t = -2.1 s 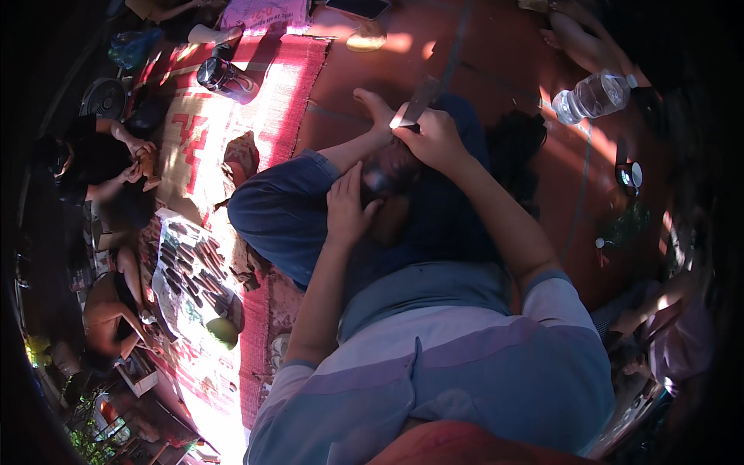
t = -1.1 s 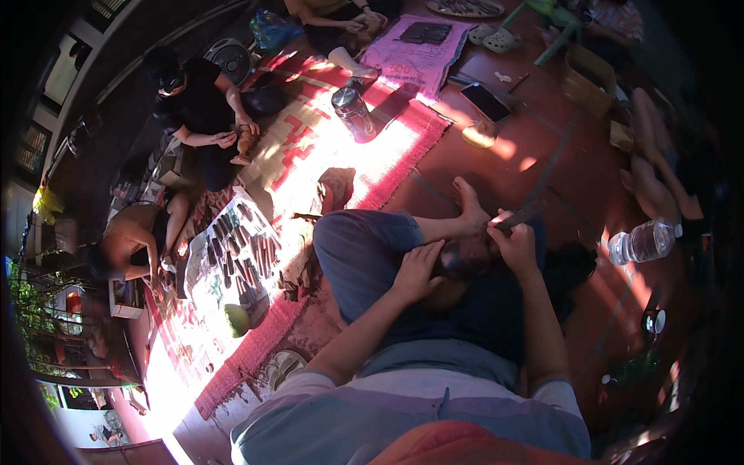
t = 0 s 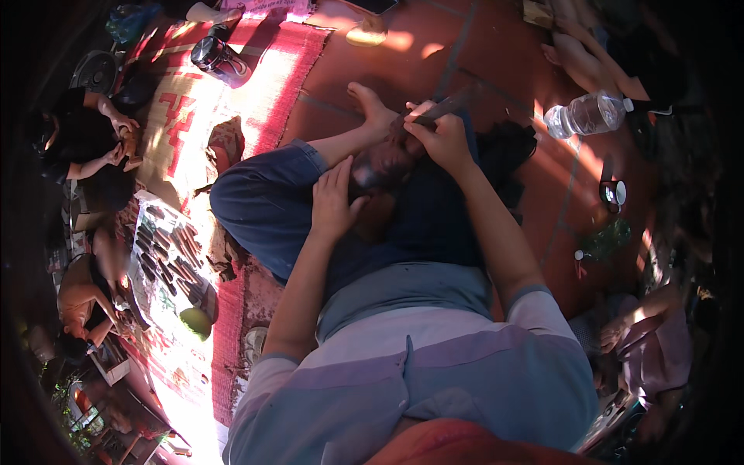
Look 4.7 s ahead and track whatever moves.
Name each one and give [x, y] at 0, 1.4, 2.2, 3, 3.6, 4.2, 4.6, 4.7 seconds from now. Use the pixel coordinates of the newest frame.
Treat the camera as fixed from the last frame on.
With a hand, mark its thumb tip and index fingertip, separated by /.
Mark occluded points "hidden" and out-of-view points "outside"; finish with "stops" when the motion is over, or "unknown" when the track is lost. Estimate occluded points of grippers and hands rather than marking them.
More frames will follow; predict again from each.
flat metal carving chisel: [444, 107] [435, 87] [397, 80] [397, 82] [394, 86] [365, 75] [369, 72] [373, 59]
right hand: [406, 126]/[408, 119] [402, 118]/[405, 110] [392, 120]/[393, 117] [392, 116]/[393, 114] [389, 122]/[391, 115] [375, 112]/[379, 109] [376, 105]/[384, 106] [379, 101]/[386, 104]

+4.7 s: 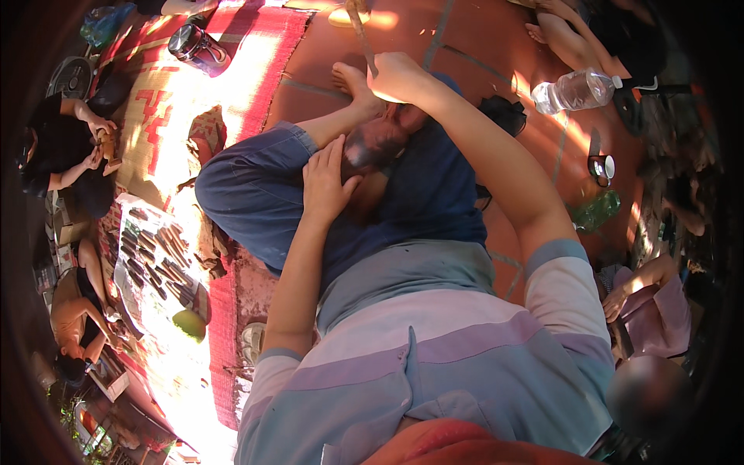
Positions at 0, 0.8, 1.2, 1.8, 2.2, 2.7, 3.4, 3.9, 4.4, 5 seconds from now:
flat metal carving chisel: [362, 35] [373, 35] [351, 51] [336, 56] [346, 78] [351, 58] [427, 61] [436, 74] [429, 63] [435, 69]
right hand: [368, 77]/[374, 80] [372, 77]/[376, 78] [365, 84]/[371, 84] [361, 90]/[359, 82] [364, 87]/[359, 78] [375, 87]/[374, 86] [395, 90]/[400, 85] [399, 103]/[398, 96] [398, 95]/[399, 87] [402, 95]/[403, 87]

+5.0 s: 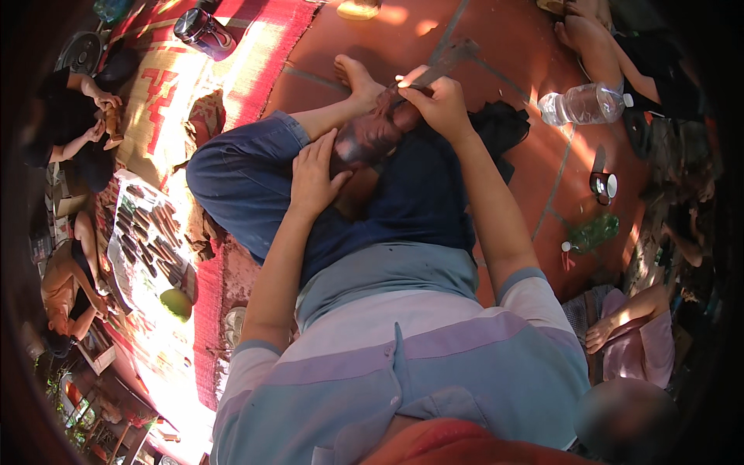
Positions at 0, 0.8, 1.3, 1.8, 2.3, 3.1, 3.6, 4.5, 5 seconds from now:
flat metal carving chisel: [437, 69] [438, 90] [439, 64] [408, 60] [429, 51] [458, 89] [452, 89] [453, 107] [452, 99]
right hand: [401, 93]/[403, 85] [398, 103]/[398, 100] [400, 93]/[401, 86] [390, 95]/[393, 84] [399, 84]/[404, 80] [403, 99]/[408, 96] [403, 101]/[409, 96] [401, 111]/[406, 109] [404, 103]/[407, 102]

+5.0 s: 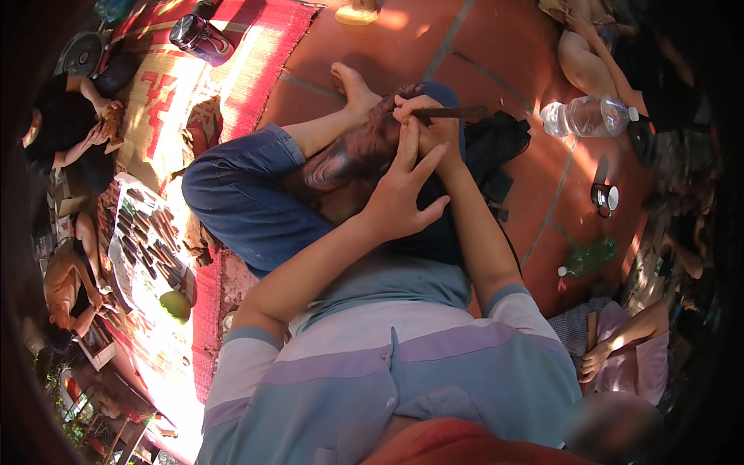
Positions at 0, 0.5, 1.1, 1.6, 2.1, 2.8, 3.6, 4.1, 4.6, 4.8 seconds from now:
flat metal carving chisel: [448, 113] [435, 102] [430, 97] [442, 80] [441, 98] [455, 105] [451, 121] [454, 114] [443, 105] [438, 105]
right hand: [398, 116]/[400, 115] [393, 118]/[398, 114] [389, 120]/[392, 117] [397, 102]/[401, 100] [395, 112]/[401, 110] [399, 117]/[403, 112] [399, 121]/[401, 118] [403, 115]/[405, 115] [397, 114]/[401, 111] [395, 116]/[397, 111]

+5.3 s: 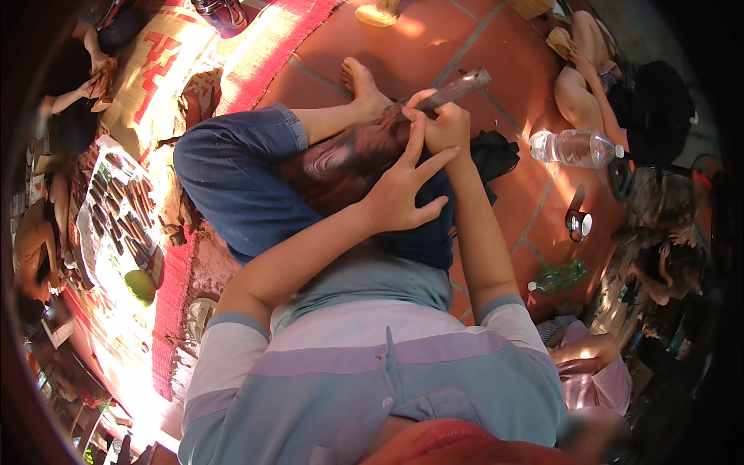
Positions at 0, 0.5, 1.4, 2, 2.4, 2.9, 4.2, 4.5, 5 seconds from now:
flat metal carving chisel: [450, 93] [465, 95] [441, 88] [466, 86] [462, 85] [461, 87] [467, 104] [460, 106] [457, 96]
dark carved wooden statue: [364, 146] [364, 146] [367, 148] [382, 145] [381, 139] [381, 141] [376, 146] [365, 150] [367, 147]
left hand: [438, 204]/[457, 154] [442, 195]/[459, 146] [318, 156]/[321, 139] [340, 160]/[340, 144] [351, 172]/[346, 130] [347, 175]/[340, 131] [348, 179]/[340, 136] [340, 177]/[336, 136] [335, 181]/[332, 138]
right hand: [406, 111]/[412, 108] [420, 105]/[425, 102] [408, 111]/[408, 110] [425, 106]/[426, 105] [428, 99]/[432, 99] [423, 104]/[428, 104] [426, 110]/[431, 112] [417, 113]/[423, 112] [413, 114]/[415, 111]

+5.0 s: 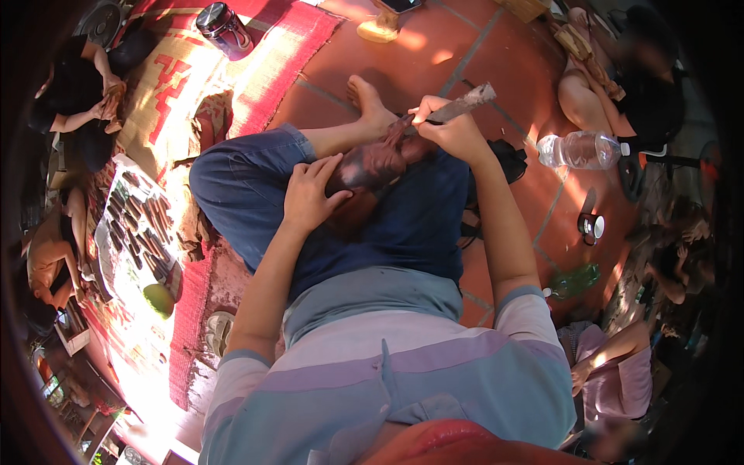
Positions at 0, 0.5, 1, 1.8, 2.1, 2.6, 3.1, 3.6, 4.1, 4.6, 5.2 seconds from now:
flat metal carving chisel: [458, 107] [434, 102] [432, 83] [450, 188] [442, 189] [396, 217] [400, 213] [397, 224] [390, 219] [378, 219] [368, 214]
left hand: [345, 196]/[340, 155] [345, 194]/[339, 154] [343, 194]/[337, 153] [393, 236]/[404, 211] [390, 210]/[395, 196] [373, 194]/[391, 194] [392, 184]/[403, 175] [387, 192]/[399, 180] [380, 186]/[394, 175] [362, 185]/[383, 176] [357, 186]/[368, 172]
right hand: [416, 127]/[418, 125] [404, 125]/[407, 121] [404, 116]/[406, 112] [422, 164]/[428, 161] [409, 159]/[411, 151] [383, 189]/[379, 182] [390, 185]/[387, 167] [386, 194]/[379, 176] [379, 192]/[377, 172] [372, 192]/[371, 173] [365, 191]/[364, 173]

